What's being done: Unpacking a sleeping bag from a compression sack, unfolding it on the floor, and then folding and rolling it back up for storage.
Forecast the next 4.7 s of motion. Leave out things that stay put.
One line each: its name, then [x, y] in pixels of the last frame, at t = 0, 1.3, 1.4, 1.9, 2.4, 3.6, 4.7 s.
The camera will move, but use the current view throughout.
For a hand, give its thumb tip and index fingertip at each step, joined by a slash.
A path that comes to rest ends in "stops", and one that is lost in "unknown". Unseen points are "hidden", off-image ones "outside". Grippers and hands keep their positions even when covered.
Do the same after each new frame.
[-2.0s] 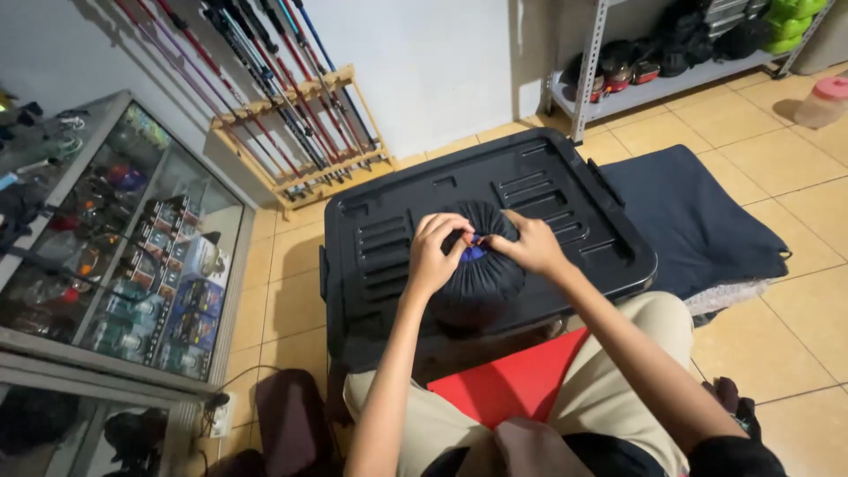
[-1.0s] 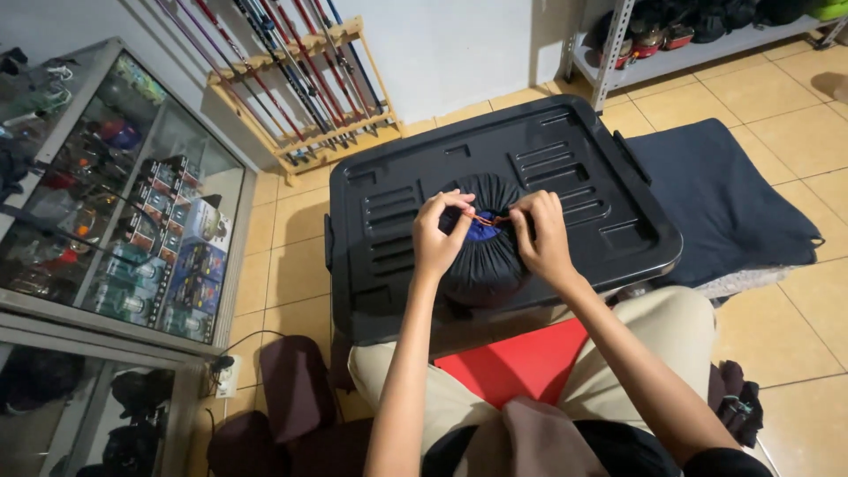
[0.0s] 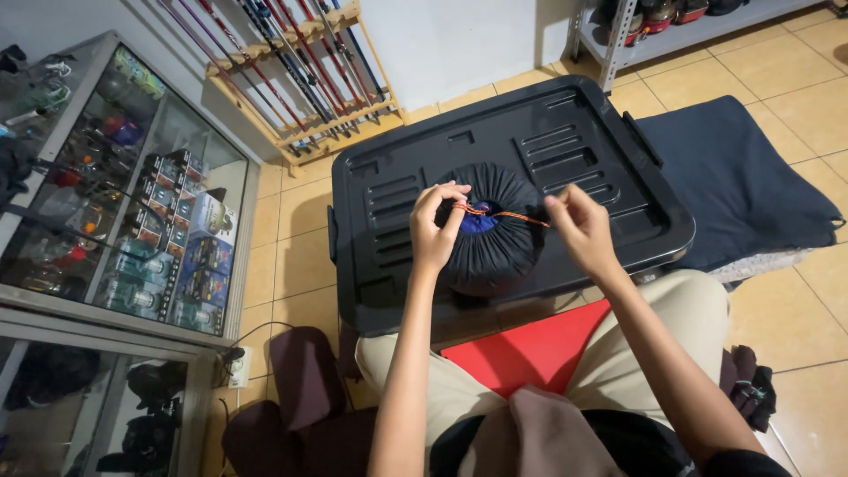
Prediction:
left hand: [464, 202]/[463, 204] [467, 202]/[466, 203] [467, 202]/[467, 203] [450, 206]/[461, 188] [458, 213]/[454, 200] [490, 204]/[486, 203] [470, 181]/[480, 189]
right hand: [547, 200]/[554, 213] [525, 206]/[531, 210] [542, 203]/[544, 210] [544, 196]/[544, 183] [484, 216]/[486, 207] [508, 199]/[509, 190] [542, 192]/[536, 184]

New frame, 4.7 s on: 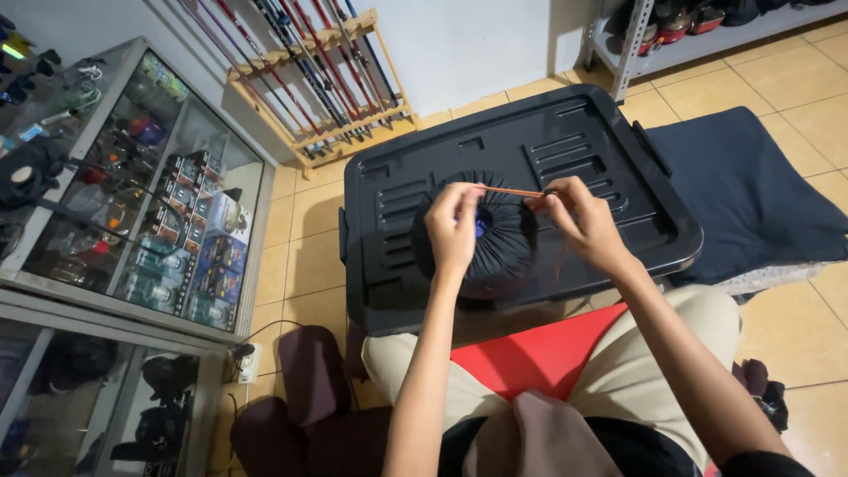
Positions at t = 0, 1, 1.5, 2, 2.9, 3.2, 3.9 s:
blue sleeping bag: [482, 221] hidden hidden [474, 220] [467, 228] [482, 215] [485, 213]
left hand: [475, 186]/[485, 194] [513, 202]/[508, 207] [457, 195]/[465, 195] [454, 191]/[458, 195] [425, 195]/[435, 185] [457, 232]/[463, 207] [470, 238]/[476, 226]
right hand: [545, 198]/[539, 190] [543, 207]/[542, 200] [562, 197]/[553, 198] [576, 195]/[563, 198] [492, 220]/[481, 197] [511, 214]/[496, 189] [503, 243]/[498, 226]

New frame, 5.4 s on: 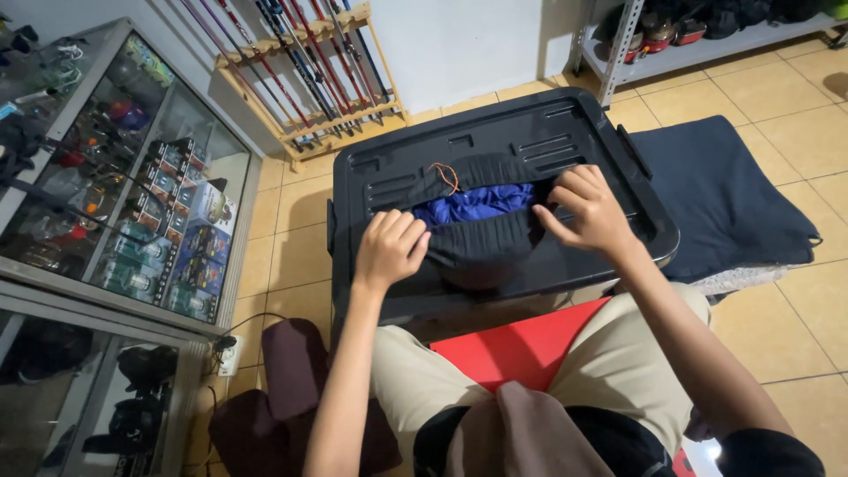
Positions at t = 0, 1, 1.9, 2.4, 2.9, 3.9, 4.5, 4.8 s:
black drawstring compression sack: [478, 236] [481, 235] [484, 243] [497, 252] [497, 241] [515, 226] [472, 256] [468, 256]
blue sleeping bag: [474, 204] [475, 205] [475, 196] [472, 209] [475, 201] [583, 179] [573, 205] [568, 217]
left hand: [430, 232]/[419, 236] [450, 207]/[448, 205] [411, 231]/[419, 185] [446, 229]/[454, 168] [451, 218]/[454, 181] [459, 246]/[456, 223] [387, 229]/[383, 233] [378, 238]/[378, 240]
right hand: [535, 209]/[553, 206] [500, 200]/[511, 202] [559, 192]/[550, 145] [477, 226]/[483, 201] [471, 218]/[494, 203] [552, 185]/[559, 190] [533, 232]/[533, 228] [532, 237]/[530, 230]

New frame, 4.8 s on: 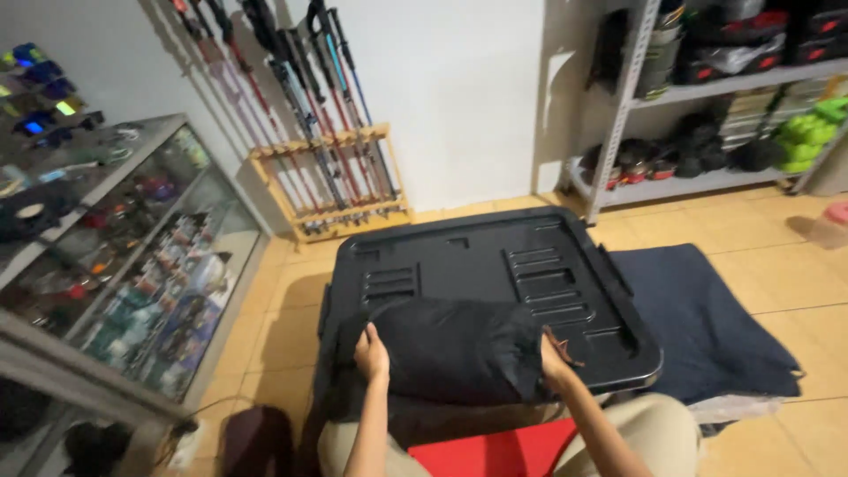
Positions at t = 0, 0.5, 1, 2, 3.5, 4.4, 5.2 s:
black drawstring compression sack: [454, 350] [447, 344] [441, 341] [459, 345] [454, 357] [412, 369] [382, 359]
blue sleeping bag: [550, 321] [544, 339] [546, 343] [548, 336] [538, 345] [515, 337] [500, 334]
left hand: [369, 323]/[368, 326] [350, 327]/[356, 331] [355, 337]/[342, 325] [399, 318]/[402, 313] [409, 326]/[411, 331] [376, 345]/[352, 332] [433, 366]/[415, 350]
right hand: [516, 337]/[515, 330] [541, 333]/[548, 334] [568, 336]/[574, 337] [549, 348]/[551, 335] [557, 322]/[561, 335] [581, 327]/[593, 303] [547, 359]/[583, 323]

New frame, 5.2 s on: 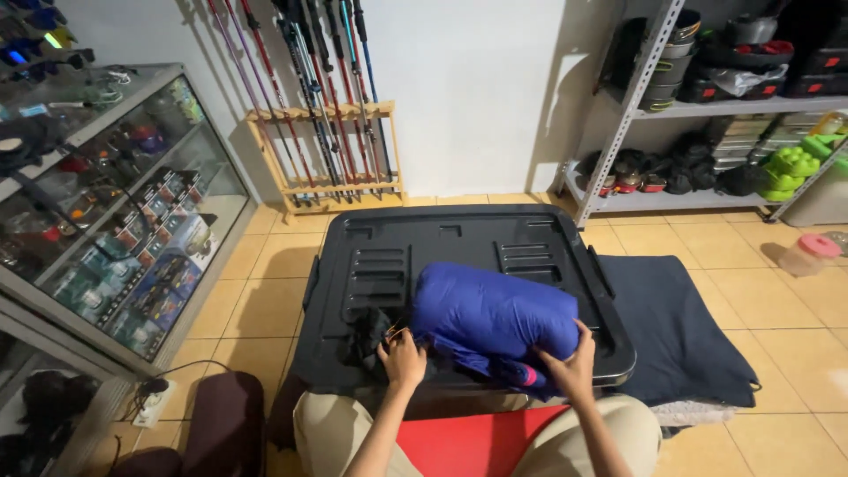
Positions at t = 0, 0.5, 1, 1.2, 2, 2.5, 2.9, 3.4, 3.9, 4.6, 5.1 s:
black drawstring compression sack: [371, 337] [394, 343] [394, 343] [394, 343] [394, 343] [394, 343] [394, 343] [394, 343] [373, 359] [433, 313] [453, 338]
blue sleeping bag: [494, 322] [497, 317] [495, 318] [501, 311] [515, 281] [518, 266] [529, 235] [528, 231] [539, 237] stops
left hand: [422, 347]/[407, 330] [485, 330]/[466, 301] [490, 348]/[510, 303] [495, 319]/[515, 294] [521, 330]/[505, 282] [520, 325]/[513, 272] [511, 279]/[517, 232] [508, 283]/[508, 256] [387, 358]/[390, 352] [386, 264]/[377, 268] [358, 254]/[341, 262]
right hand: [537, 350]/[575, 319] [537, 363]/[575, 319] [535, 360]/[561, 321] [534, 359]/[561, 329] [560, 346]/[555, 319] [540, 321]/[544, 291] [538, 282]/[538, 250] [538, 296]/[544, 255] [423, 360]/[428, 348] [476, 280]/[473, 265] [551, 274]/[541, 264]

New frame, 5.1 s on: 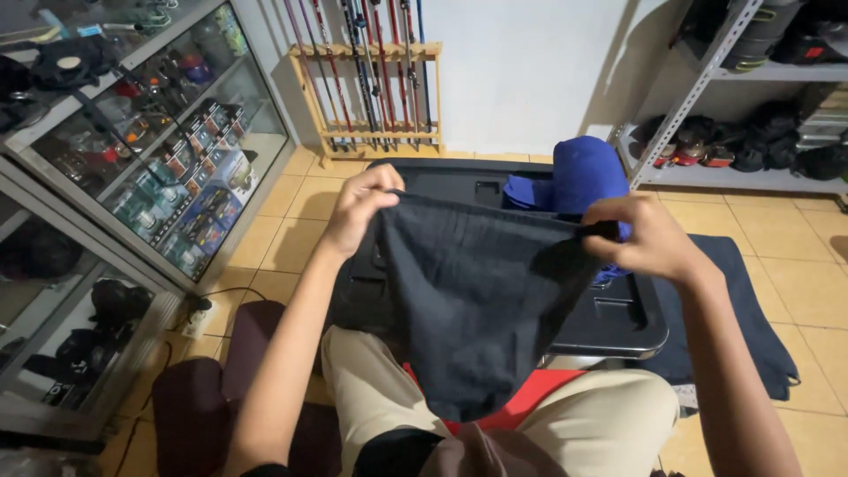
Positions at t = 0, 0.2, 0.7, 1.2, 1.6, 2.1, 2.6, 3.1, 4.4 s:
black drawstring compression sack: [480, 294] [497, 271] [477, 259] [474, 312] [466, 233] [465, 279] [462, 282] [460, 284] [469, 293]
left hand: [395, 197]/[376, 204] [410, 202]/[397, 198] [387, 240]/[398, 228] [407, 212]/[406, 204] [398, 236]/[403, 234] [421, 320]/[422, 318] [452, 303]/[446, 279] [461, 241]/[462, 215] [458, 243]/[454, 227]
right hand: [595, 239]/[585, 228] [585, 205]/[583, 189] [572, 276]/[572, 260] [546, 238]/[548, 227] [555, 254]/[553, 248] [519, 336]/[519, 326] [479, 300]/[484, 278] [460, 236]/[462, 211] [468, 240]/[469, 222]

